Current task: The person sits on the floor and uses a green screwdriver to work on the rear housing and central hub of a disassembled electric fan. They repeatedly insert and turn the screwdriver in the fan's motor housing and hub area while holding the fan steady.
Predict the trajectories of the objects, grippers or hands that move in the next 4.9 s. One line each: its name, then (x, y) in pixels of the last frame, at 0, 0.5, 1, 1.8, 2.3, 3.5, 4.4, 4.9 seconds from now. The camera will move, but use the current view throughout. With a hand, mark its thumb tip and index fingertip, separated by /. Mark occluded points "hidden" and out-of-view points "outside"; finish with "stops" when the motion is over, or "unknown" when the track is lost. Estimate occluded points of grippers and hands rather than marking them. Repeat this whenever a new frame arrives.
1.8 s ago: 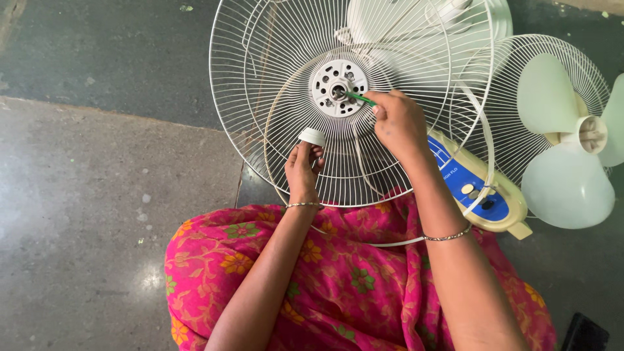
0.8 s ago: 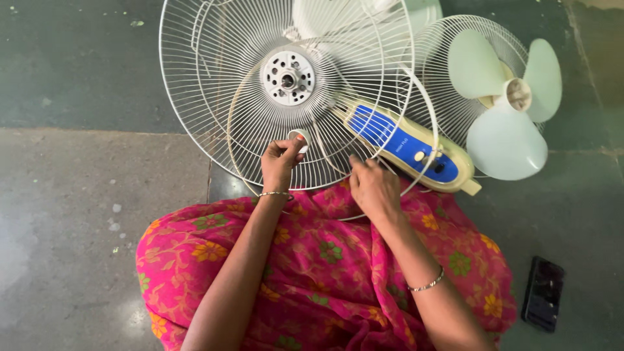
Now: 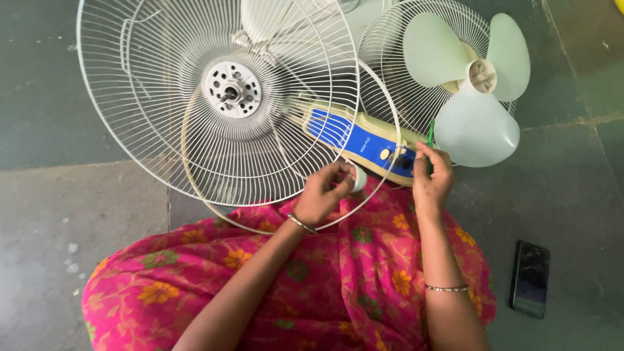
green screwdriver: (430, 139) (418, 144) (418, 136) (376, 142) (297, 124) (283, 106) (277, 119) (279, 147)
white plastic fan cap nut: (356, 178) (374, 163) (384, 162) (259, 160) hidden hidden hidden hidden
left hand: (351, 182)/(353, 174) (389, 156)/(379, 165) (400, 165)/(395, 145) (272, 162)/(269, 139) (243, 149)/(240, 135) (265, 157)/(237, 126) (263, 159)/(238, 123) (252, 142)/(265, 138)
right hand: (420, 155)/(419, 145) (395, 155)/(407, 140) (403, 149)/(407, 140) (378, 165)/(369, 150) (300, 150)/(293, 132) (284, 131)/(281, 112) (275, 140)/(274, 128) (286, 153)/(282, 147)

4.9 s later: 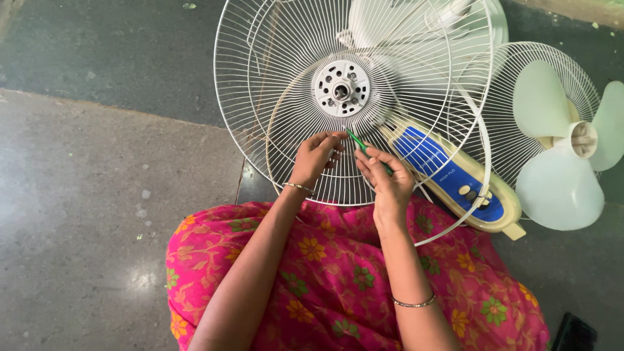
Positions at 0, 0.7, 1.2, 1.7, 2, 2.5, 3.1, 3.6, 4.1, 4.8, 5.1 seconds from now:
green screwdriver: (366, 150) (366, 154) (360, 71) (389, 119) (347, 140) (311, 140) (309, 140) (307, 135) (296, 132) (351, 149) (399, 145)
left hand: (334, 138)/(345, 137) (320, 124)/(322, 127) (314, 119)/(315, 108) (322, 122)/(330, 122) (336, 127)/(339, 137) (298, 117)/(306, 124) (295, 117)/(306, 127) (285, 117)/(299, 120) (273, 111)/(283, 113) (317, 117)/(319, 118) (318, 123)/(325, 124)
right hand: (371, 158)/(368, 151) (373, 162)/(370, 158) (365, 85)/(359, 76) (389, 121)/(389, 111) (353, 145)/(354, 135) (389, 109)/(362, 71) (371, 125)/(361, 94) (310, 91)/(319, 87) (338, 153)/(323, 131) (343, 152)/(344, 151) (389, 146)/(389, 141)

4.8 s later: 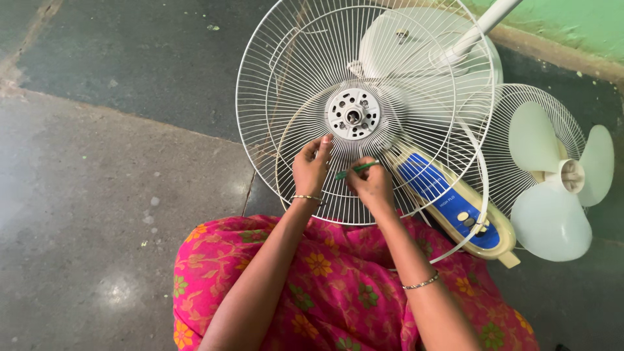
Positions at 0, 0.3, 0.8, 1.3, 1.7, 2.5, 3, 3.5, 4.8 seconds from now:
green screwdriver: (358, 169) (403, 168) (423, 162) (450, 207) (519, 235) (470, 215) (464, 224) (448, 222) (440, 195)
white plastic fan cap nut: hidden hidden hidden hidden (373, 204) (419, 201) (379, 180) (334, 127) (346, 122)
left hand: (329, 137)/(330, 137) (329, 142)/(335, 143) (332, 150)/(334, 153) (353, 167)/(342, 196) (385, 215)/(382, 185) (428, 213)/(425, 187) (382, 189)/(378, 161) (339, 137)/(330, 111) (353, 136)/(340, 108)
right hand: (349, 171)/(350, 170) (394, 168)/(394, 163) (415, 176)/(418, 162) (449, 220)/(450, 212) (511, 238)/(513, 226) (461, 225)/(462, 212) (456, 235)/(455, 220) (439, 234)/(438, 220) (432, 208)/(429, 194)

